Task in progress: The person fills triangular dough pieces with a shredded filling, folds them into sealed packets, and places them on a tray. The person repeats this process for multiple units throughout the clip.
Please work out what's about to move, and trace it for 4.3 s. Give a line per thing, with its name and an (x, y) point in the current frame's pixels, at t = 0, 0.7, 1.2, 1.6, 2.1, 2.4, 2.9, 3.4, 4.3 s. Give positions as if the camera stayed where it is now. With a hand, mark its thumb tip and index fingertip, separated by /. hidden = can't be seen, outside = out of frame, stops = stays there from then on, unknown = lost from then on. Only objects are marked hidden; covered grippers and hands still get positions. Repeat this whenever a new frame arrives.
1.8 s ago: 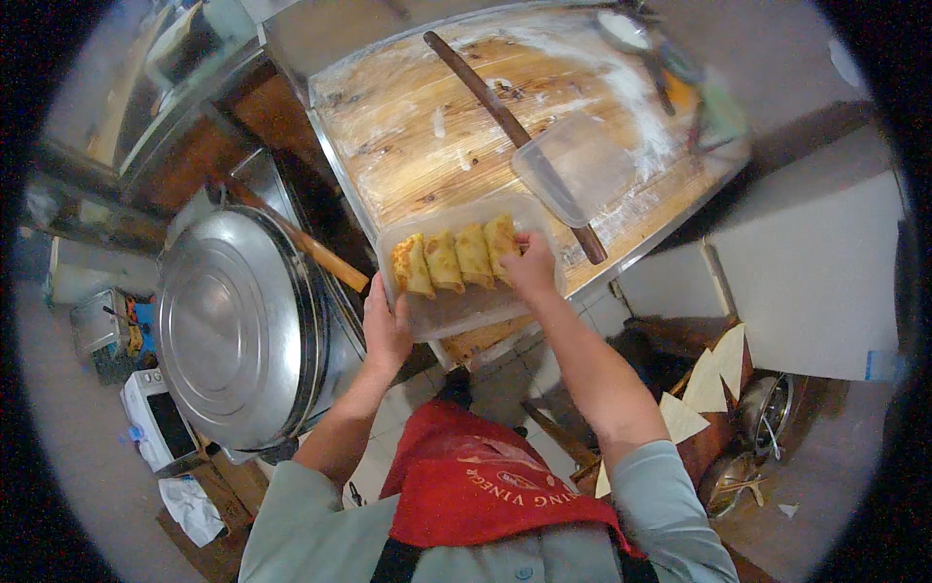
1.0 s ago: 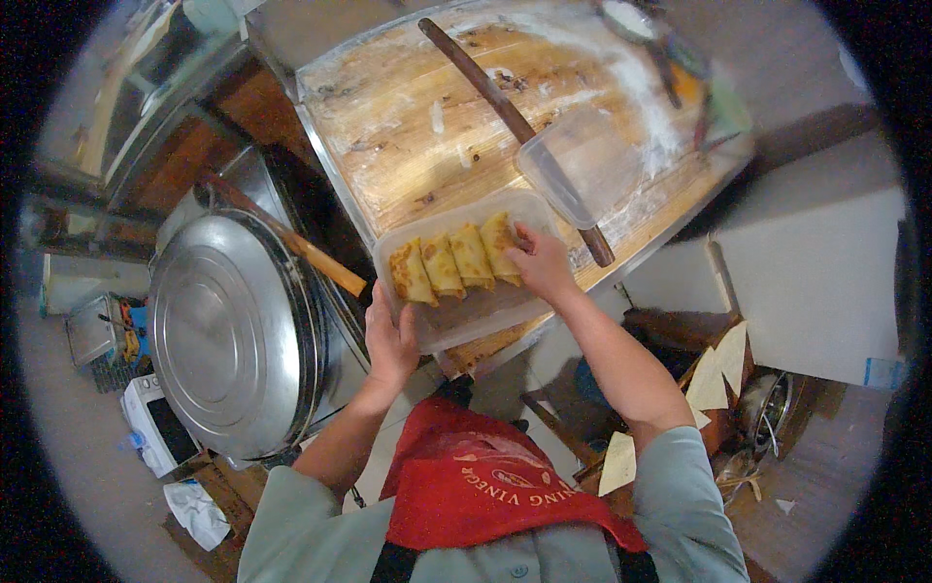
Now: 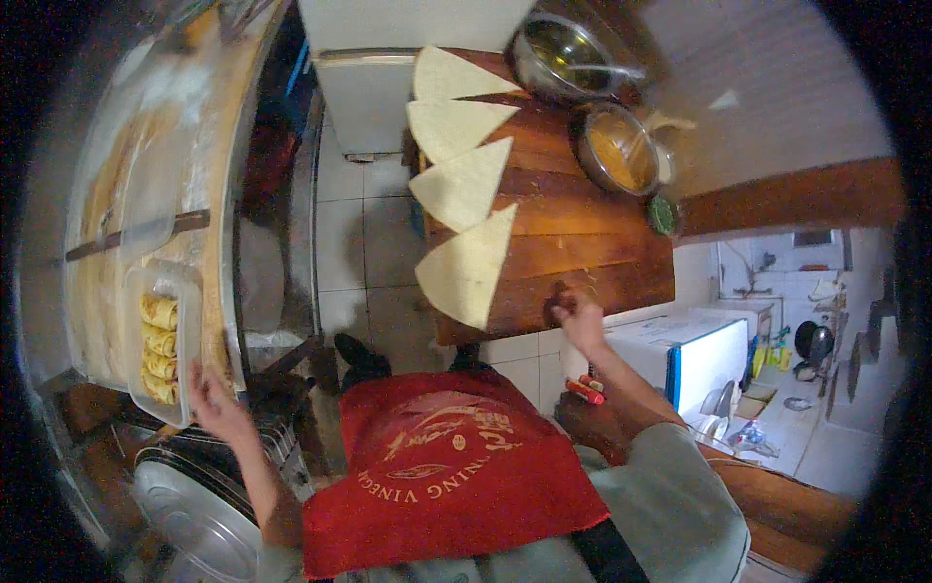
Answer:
triangular dough wrapper: (469, 268) (469, 268) (485, 278) (571, 228) (554, 234) (554, 234) (554, 234) (554, 234) (552, 227)
handful of shredded orange filling: hidden hidden hidden hidden hidden hidden (609, 165) (623, 157) (553, 240)
left hand: (213, 373)/(197, 364) (443, 274)/(423, 248) (493, 279)/(479, 267) (560, 240)/(544, 238) (515, 288)/(505, 280) (519, 299)/(510, 293) (530, 277)/(519, 266) (528, 273)/(515, 266) (561, 261)/(558, 246)
right hand: (553, 309)/(560, 297) (559, 310)/(568, 300) (561, 310)/(565, 301) (609, 261)/(611, 253) (616, 188)/(617, 182) (600, 182)/(611, 172) (611, 168)/(613, 156) (625, 165)/(627, 151) (556, 235)/(554, 223)

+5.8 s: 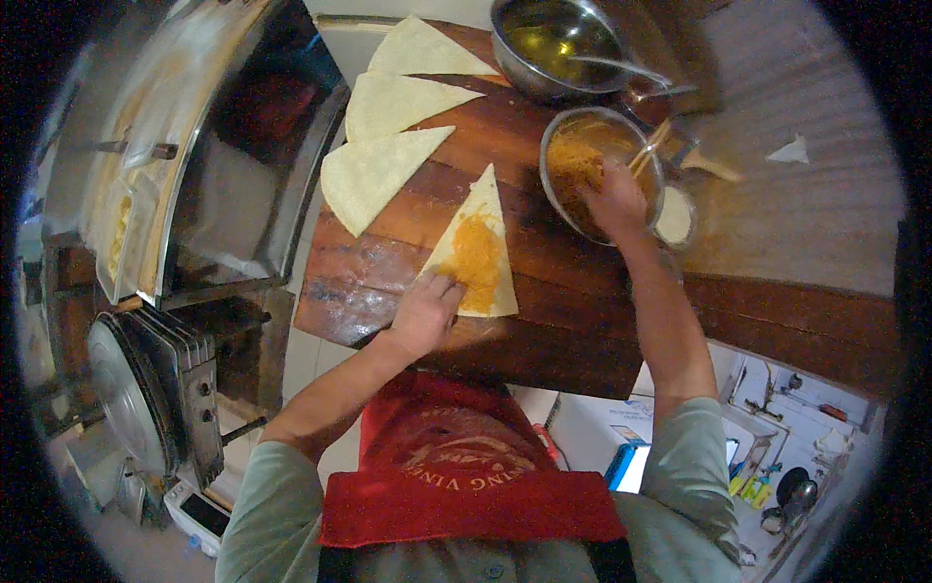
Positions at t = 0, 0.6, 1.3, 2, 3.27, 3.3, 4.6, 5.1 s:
triangular dough wrapper: (475, 257) (474, 256) (474, 256) (470, 257) (474, 247) (473, 247) (475, 236) (478, 230)
handful of shredded orange filling: (475, 259) (478, 257) (473, 261) (473, 261) (473, 242) (472, 241) (474, 234) (474, 230)
left hand: (449, 309)/(461, 288) (461, 305)/(476, 279) (439, 305)/(444, 282) (426, 298)/(413, 284) (446, 324)/(461, 295) (445, 322)/(462, 294) (458, 286)/(473, 263) (461, 275)/(473, 251)
right hand: (588, 184)/(600, 169) (589, 192)/(595, 179) (499, 282)/(502, 271) (502, 306)/(513, 300) (471, 318)/(469, 291) (471, 321)/(470, 292) (485, 265)/(497, 260) (483, 275)/(484, 248)

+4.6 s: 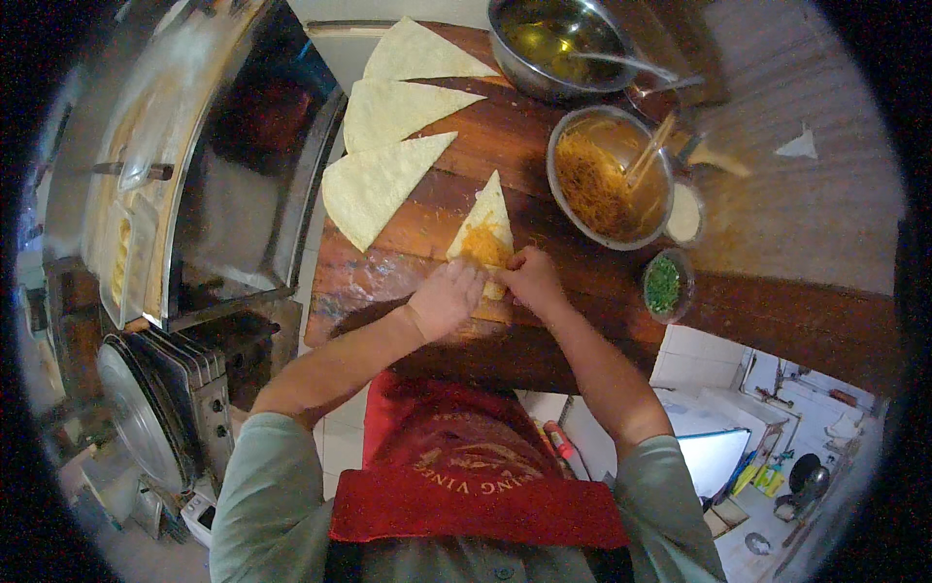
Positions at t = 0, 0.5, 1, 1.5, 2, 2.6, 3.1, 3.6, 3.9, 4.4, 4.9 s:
triangular dough wrapper: (484, 245) (486, 238) (479, 271) (480, 269) (485, 260) (480, 245) (477, 219) (370, 263) (220, 274) (123, 217) (137, 216)
left hand: (468, 297)/(483, 273) (471, 286)/(483, 260) (465, 306)/(475, 284) (470, 287)/(467, 272) (474, 296)/(480, 273) (472, 267)/(475, 244) (461, 240)/(458, 238) (366, 285)/(351, 273) (222, 297)/(215, 287) (150, 246)/(149, 234) (154, 256)/(153, 237)
right hand: (495, 274)/(507, 268) (494, 284)/(494, 257) (497, 315)/(497, 289) (501, 299)/(497, 273) (503, 287)/(497, 264) (501, 260)/(493, 232) (487, 235)/(488, 212) (382, 276)/(385, 256) (219, 282)/(234, 257) (128, 228)/(126, 208) (146, 223)/(143, 213)

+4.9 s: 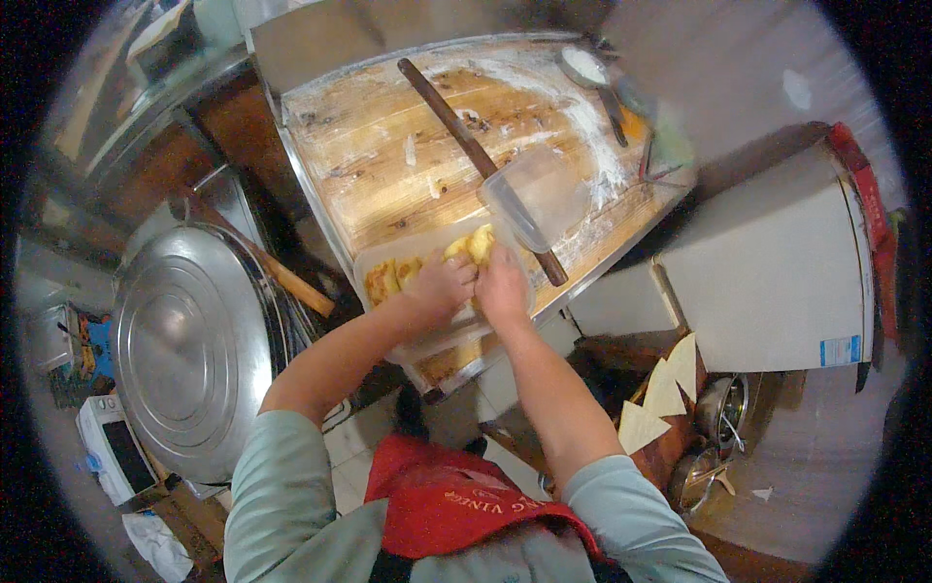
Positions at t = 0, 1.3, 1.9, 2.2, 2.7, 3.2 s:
triangular dough wrapper: (481, 245) (501, 271) stops
triangular dough wrapper: (639, 427) (639, 426) (625, 423) (630, 475) stops
left hand: (459, 303)/(474, 285) (507, 451)/(509, 442) (597, 487)/(595, 481) (611, 489)/(609, 481) stops
right hand: (487, 269)/(493, 256) (619, 434)/(624, 442) (624, 448)/(624, 448) (627, 498)/(630, 498) (675, 469)/(689, 456) (672, 483)/(682, 467)

